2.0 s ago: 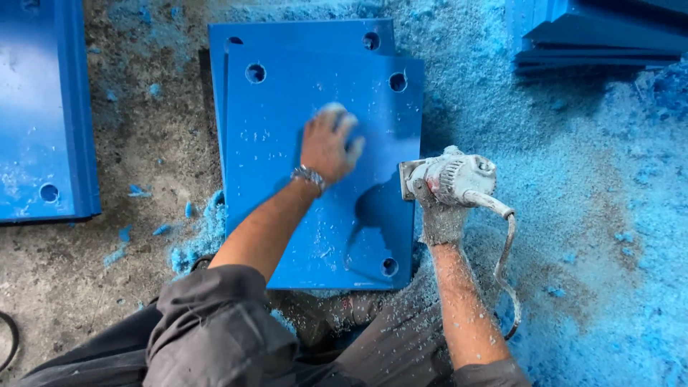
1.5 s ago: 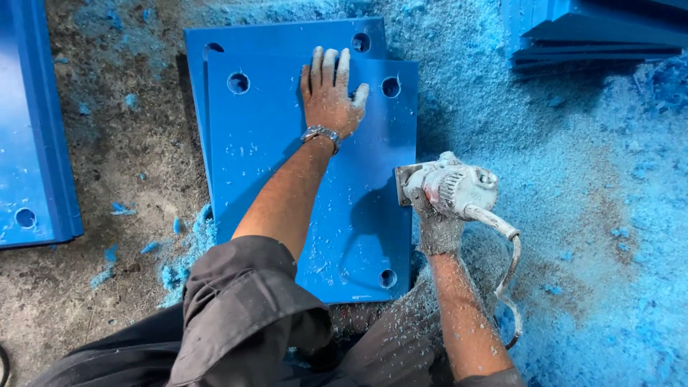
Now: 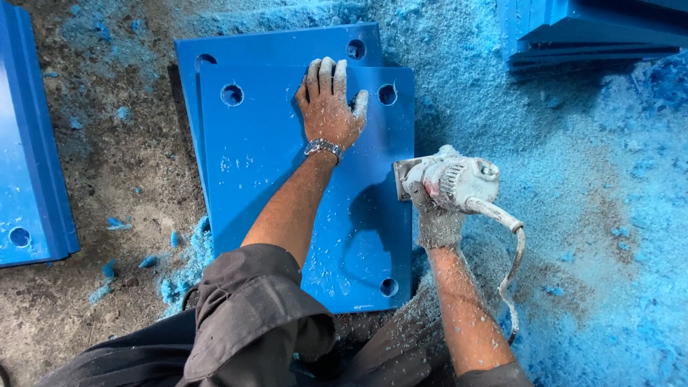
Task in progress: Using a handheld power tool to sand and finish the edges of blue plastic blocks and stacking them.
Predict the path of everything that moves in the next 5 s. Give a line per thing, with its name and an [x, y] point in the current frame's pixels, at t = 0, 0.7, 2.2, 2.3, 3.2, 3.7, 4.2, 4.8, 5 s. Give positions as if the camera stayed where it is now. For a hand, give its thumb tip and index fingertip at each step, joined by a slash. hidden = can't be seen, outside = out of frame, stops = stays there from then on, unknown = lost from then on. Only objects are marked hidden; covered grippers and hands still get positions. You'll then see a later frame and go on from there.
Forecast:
dusty corded handheld trim router: [450, 181] [451, 172] [454, 150] [454, 148] [456, 134] [457, 128] [458, 119] [458, 111] [459, 108]
right hand: [427, 190]/[439, 174] [412, 180]/[438, 163] [413, 161]/[447, 135] [413, 159]/[447, 135] [428, 143]/[454, 122] [425, 137]/[453, 115] [419, 131]/[451, 110] [430, 121]/[454, 101] [420, 118]/[453, 97]

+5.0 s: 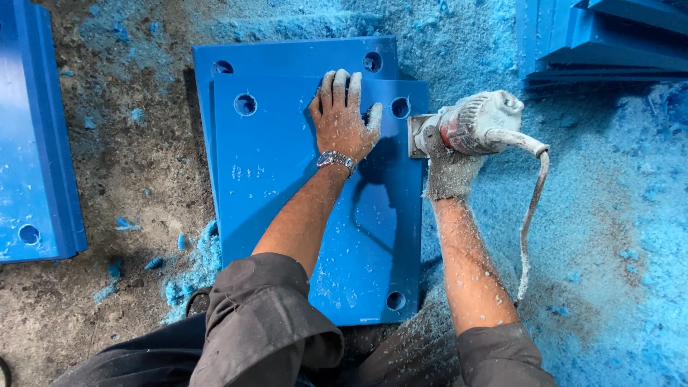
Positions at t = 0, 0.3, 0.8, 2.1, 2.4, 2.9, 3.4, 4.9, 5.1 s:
dusty corded handheld trim router: [471, 125] [472, 121] [473, 115] [476, 96] [476, 93] [478, 86] [479, 79] [480, 57] [479, 57]
right hand: [432, 133]/[465, 114] [429, 131]/[464, 112] [432, 125]/[463, 108] [435, 105]/[463, 89] [435, 104]/[468, 86] [436, 98]/[469, 81] [436, 93]/[470, 75] [436, 74]/[477, 56] [436, 71]/[480, 54]

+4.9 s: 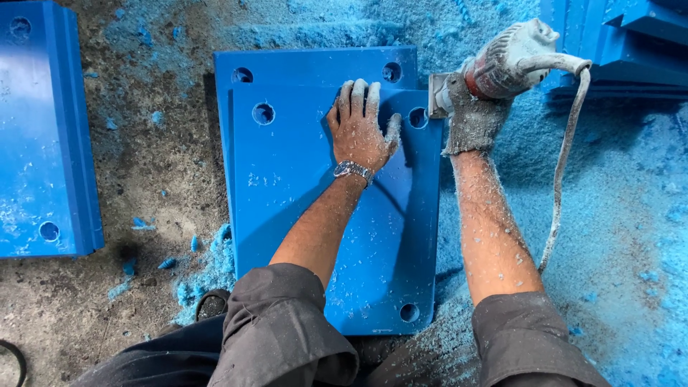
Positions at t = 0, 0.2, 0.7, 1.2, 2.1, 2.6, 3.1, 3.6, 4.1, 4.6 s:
dusty corded handheld trim router: [499, 68] [498, 67] [502, 59] [495, 121] [524, 226] [568, 281] [497, 272] [468, 256] [475, 259] [480, 266]
blue plastic plate with four corner holes: [334, 215] [334, 216] [334, 214] [334, 218] [328, 228] [331, 198] [332, 159] [343, 162] [335, 160] [338, 160]
left hand: [394, 117]/[373, 85] [394, 119]/[373, 86] [394, 117]/[373, 85] [393, 122]/[373, 90] [436, 179]/[414, 132] [435, 240]/[454, 197] [387, 258]/[417, 224] [409, 239]/[410, 214] [410, 221]/[411, 218] [403, 219]/[408, 220]
right hand: [454, 83]/[495, 67] [454, 80]/[498, 65] [454, 76]/[499, 60] [449, 122]/[476, 105] [532, 217]/[521, 217] [546, 278]/[580, 260] [499, 273]/[509, 252] [469, 264]/[481, 243] [490, 271]/[488, 250] [509, 277]/[490, 251]

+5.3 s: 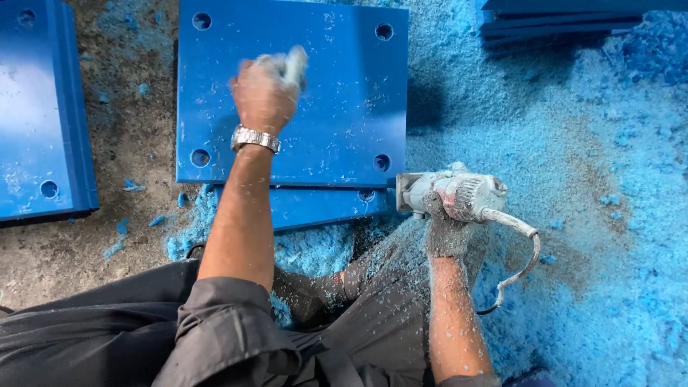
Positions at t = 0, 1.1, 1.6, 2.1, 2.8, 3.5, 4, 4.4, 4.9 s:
dusty corded handheld trim router: [454, 195] [439, 189] [437, 192] [445, 194] [445, 193] [446, 188] [447, 185] [449, 183] [450, 179]
left hand: [296, 53]/[295, 74] [380, 190]/[379, 163] [397, 213]/[399, 170] [402, 216]/[405, 175] [371, 196]/[388, 171] [385, 208]/[389, 171] [395, 211]/[390, 172] [401, 208]/[391, 175] [406, 208]/[390, 176]
right hand: [436, 199]/[460, 175] [436, 199]/[451, 177] [461, 200]/[441, 178] [456, 204]/[452, 184] [416, 204]/[438, 184] [436, 199]/[446, 180] [419, 194]/[440, 176] [414, 191]/[439, 174] [417, 187]/[441, 172]

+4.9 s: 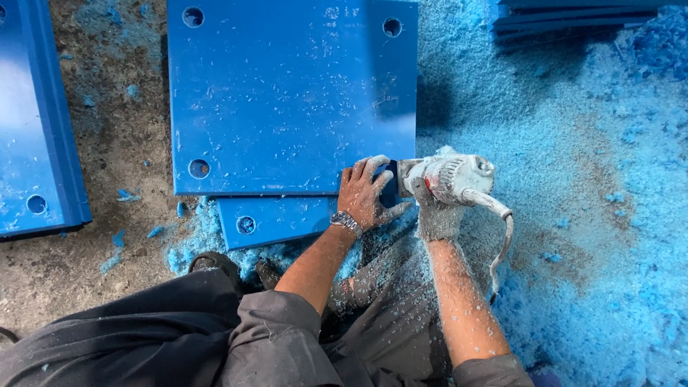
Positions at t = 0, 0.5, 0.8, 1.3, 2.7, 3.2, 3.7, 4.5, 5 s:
dusty corded handheld trim router: [448, 177] [449, 174] [450, 170] [450, 165] [449, 150] [449, 145] [449, 139] [451, 132] [451, 125]
right hand: [416, 186]/[439, 170] [415, 182]/[439, 165] [416, 179]/[442, 161] [416, 174]/[444, 155] [420, 161]/[450, 141] [418, 155]/[450, 137] [417, 150]/[448, 131] [417, 143]/[451, 121] [421, 137]/[451, 116]

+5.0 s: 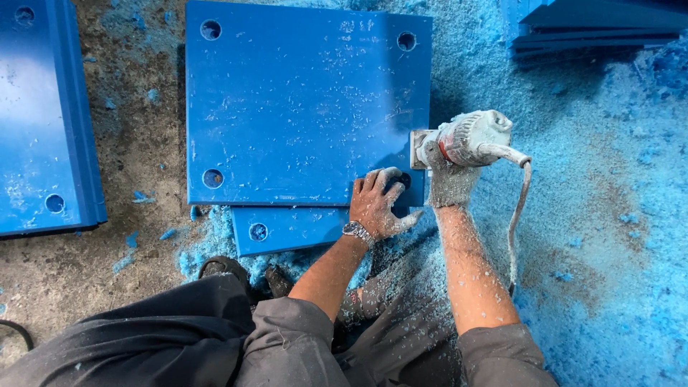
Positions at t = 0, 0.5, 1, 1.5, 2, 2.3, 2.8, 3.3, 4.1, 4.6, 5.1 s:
dusty corded handheld trim router: [464, 140] [465, 135] [466, 129] [469, 122] [468, 116] [469, 113] [470, 107] [470, 101] [470, 93] [471, 87] [471, 84]
right hand: [435, 151]/[464, 131] [438, 145]/[466, 124] [438, 141]/[466, 122] [436, 134]/[467, 113] [432, 128]/[465, 106] [444, 123]/[468, 104] [440, 120]/[469, 101] [436, 115]/[469, 96] [435, 107]/[469, 87] [446, 101]/[472, 83] [443, 97]/[474, 78]

